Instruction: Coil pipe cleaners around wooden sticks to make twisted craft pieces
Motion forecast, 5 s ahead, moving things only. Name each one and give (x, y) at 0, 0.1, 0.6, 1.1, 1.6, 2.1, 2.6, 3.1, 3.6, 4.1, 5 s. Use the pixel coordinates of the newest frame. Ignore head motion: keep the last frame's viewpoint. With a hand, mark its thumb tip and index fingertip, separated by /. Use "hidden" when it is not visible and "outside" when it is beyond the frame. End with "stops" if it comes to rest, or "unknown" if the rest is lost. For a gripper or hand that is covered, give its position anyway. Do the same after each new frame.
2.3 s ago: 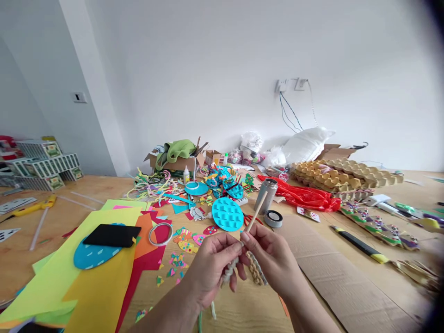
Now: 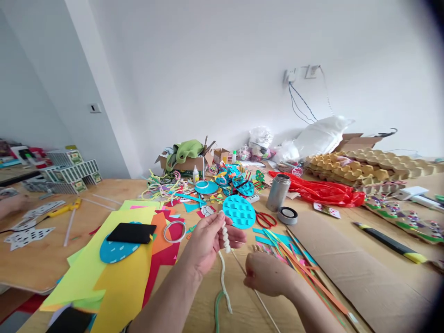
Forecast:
coiled white pipe cleaner: (225, 235) (226, 236) (227, 233) (228, 228) (225, 229) (222, 229) (220, 230) (226, 224) (227, 224) (227, 216) (242, 212)
left hand: (227, 212)/(231, 223) (227, 212)/(231, 223) (227, 212)/(233, 218) (231, 215)/(232, 215) (227, 213)/(228, 215) (224, 212)/(226, 213) (222, 211)/(222, 212) (224, 212)/(225, 207) (232, 220)/(233, 224) (238, 224)/(238, 231) (243, 227)/(240, 229)
right hand: (251, 280)/(256, 287) (248, 284)/(254, 287) (232, 242)/(231, 252) (233, 240)/(234, 249) (231, 241)/(235, 252) (228, 245)/(233, 255) (228, 249)/(236, 261) (234, 239)/(236, 250) (239, 231)/(236, 235) (237, 239)/(233, 242) (246, 226)/(245, 229)

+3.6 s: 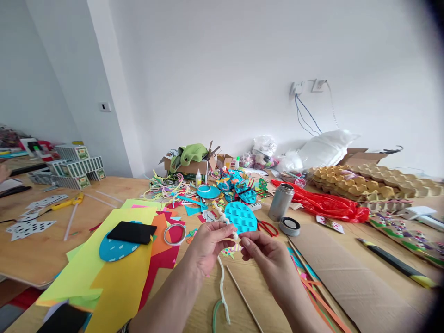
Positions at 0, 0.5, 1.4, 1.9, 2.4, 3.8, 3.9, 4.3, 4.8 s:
coiled white pipe cleaner: (231, 230) (231, 222) (246, 219) (242, 218) (259, 228) (262, 263) (261, 263) (258, 260) (248, 231)
left hand: (236, 226)/(236, 230) (242, 230)/(242, 238) (247, 234)/(244, 236) (243, 236)/(242, 240) (247, 250)/(245, 249) (243, 237)/(243, 245) (242, 237)/(242, 245) (243, 240)/(245, 249) (239, 244)/(237, 247)
right hand: (242, 238)/(239, 242) (240, 246)/(236, 248) (250, 233)/(248, 237) (249, 239)/(242, 239) (250, 243)/(251, 247) (254, 249)/(244, 241) (255, 250)/(244, 242) (255, 249)/(245, 248) (244, 241)/(243, 243)

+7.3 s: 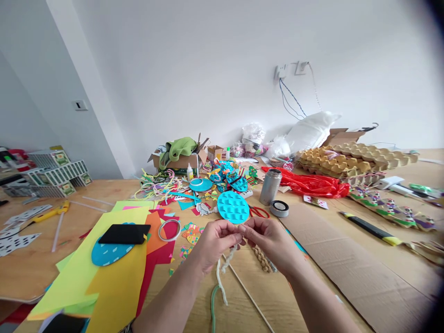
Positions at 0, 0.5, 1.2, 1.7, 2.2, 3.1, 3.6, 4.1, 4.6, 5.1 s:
coiled white pipe cleaner: (230, 256) (234, 257) (229, 256) (231, 255) (228, 239) (246, 238) (274, 253) (274, 253) (262, 258) (259, 258)
left hand: (247, 236)/(245, 235) (248, 237)/(244, 238) (246, 234)/(243, 236) (244, 230)/(242, 233) (235, 220)/(234, 219) (227, 214)/(228, 218) (231, 220)/(230, 221) stops
right hand: (237, 226)/(243, 238) (242, 219)/(245, 237) (244, 218)/(246, 236) (244, 219)/(245, 233) (228, 236)/(238, 248) (247, 233)/(254, 244) (270, 247)/(270, 243) (274, 254)/(273, 250) (261, 257)/(259, 254) (263, 257)/(262, 253)

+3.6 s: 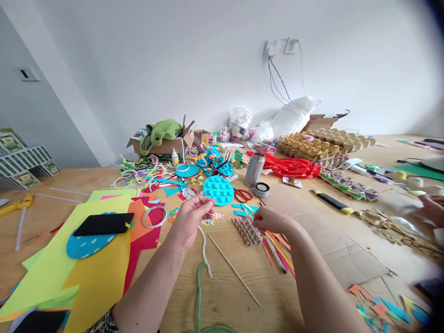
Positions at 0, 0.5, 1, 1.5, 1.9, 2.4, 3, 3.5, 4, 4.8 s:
coiled white pipe cleaner: (255, 229) (255, 230) (244, 235) stops
green pipe cleaner: (198, 298) (198, 298) (198, 298) (198, 298) (198, 298) (198, 298) (171, 323) (197, 211) (198, 208) (194, 204)
left hand: (216, 203)/(215, 204) (216, 204)/(216, 205) (216, 203)/(216, 205) (215, 203)/(215, 205) (214, 202)/(213, 203) (202, 196)/(202, 195) (195, 193)/(196, 193) (214, 214)/(214, 204) (201, 196)/(200, 198) (181, 186)/(180, 187)
right hand: (251, 224)/(252, 221) (255, 230)/(254, 226) (243, 233)/(242, 230) (245, 233)/(245, 229) (246, 225)/(245, 221) (210, 253)/(211, 257) (200, 292)/(192, 302) (214, 212)/(220, 223) (217, 220)/(227, 232) (225, 211)/(228, 224)

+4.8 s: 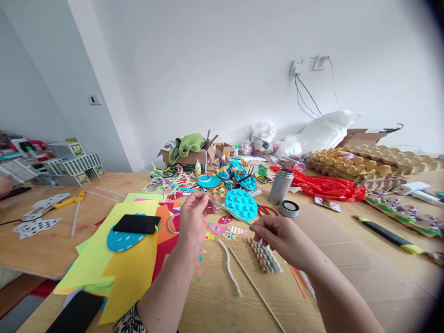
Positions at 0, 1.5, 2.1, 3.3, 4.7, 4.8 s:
wooden stick: (255, 288) (255, 288) (255, 288) (266, 266) (250, 223) (250, 223)
green pipe cleaner: (230, 213) (320, 239) (332, 268) (344, 276) (300, 268) (299, 268)
green pipe cleaner: hidden outside (249, 299) (239, 316) stops
left hand: (212, 195)/(209, 196) outside (265, 300)/(264, 292) (263, 268)/(265, 267) (249, 224)/(254, 214) (249, 225)/(254, 214)
right hand: (253, 226)/(256, 240) (327, 197)/(331, 201) (305, 203)/(301, 205) (317, 208)/(312, 206) (259, 214)/(255, 210) (258, 215)/(254, 210)

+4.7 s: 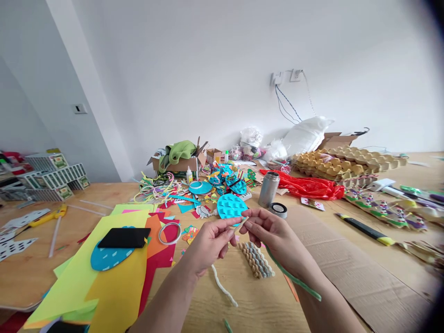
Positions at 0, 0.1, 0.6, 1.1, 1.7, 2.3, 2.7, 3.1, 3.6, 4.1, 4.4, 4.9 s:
wooden stick: (236, 229) (236, 230) (236, 230) (234, 229) (239, 225) (227, 237) (229, 236) (231, 230) stops
green pipe cleaner: (284, 271) (284, 271) (284, 271) (277, 266) (280, 268) (273, 277) (273, 275) (270, 276) stops
left hand: (237, 230)/(242, 219) (238, 231)/(242, 220) (237, 231)/(242, 219) (235, 229)/(242, 218) (229, 233)/(245, 216) (234, 222)/(234, 231) (235, 228)/(229, 234) (236, 223)/(235, 223) (236, 223)/(238, 222) (236, 225)/(239, 221) (239, 225)/(239, 224) (238, 225)/(237, 227)
right hand: (246, 220)/(243, 216) (245, 221)/(242, 216) (245, 221)/(243, 216) (246, 218)/(243, 233) (245, 217)/(245, 227) (236, 225)/(236, 234) (236, 228)/(234, 234) (235, 228)/(235, 236) (234, 224)/(238, 236) (235, 223)/(238, 234) (235, 224)/(240, 235) (235, 227)/(239, 236)

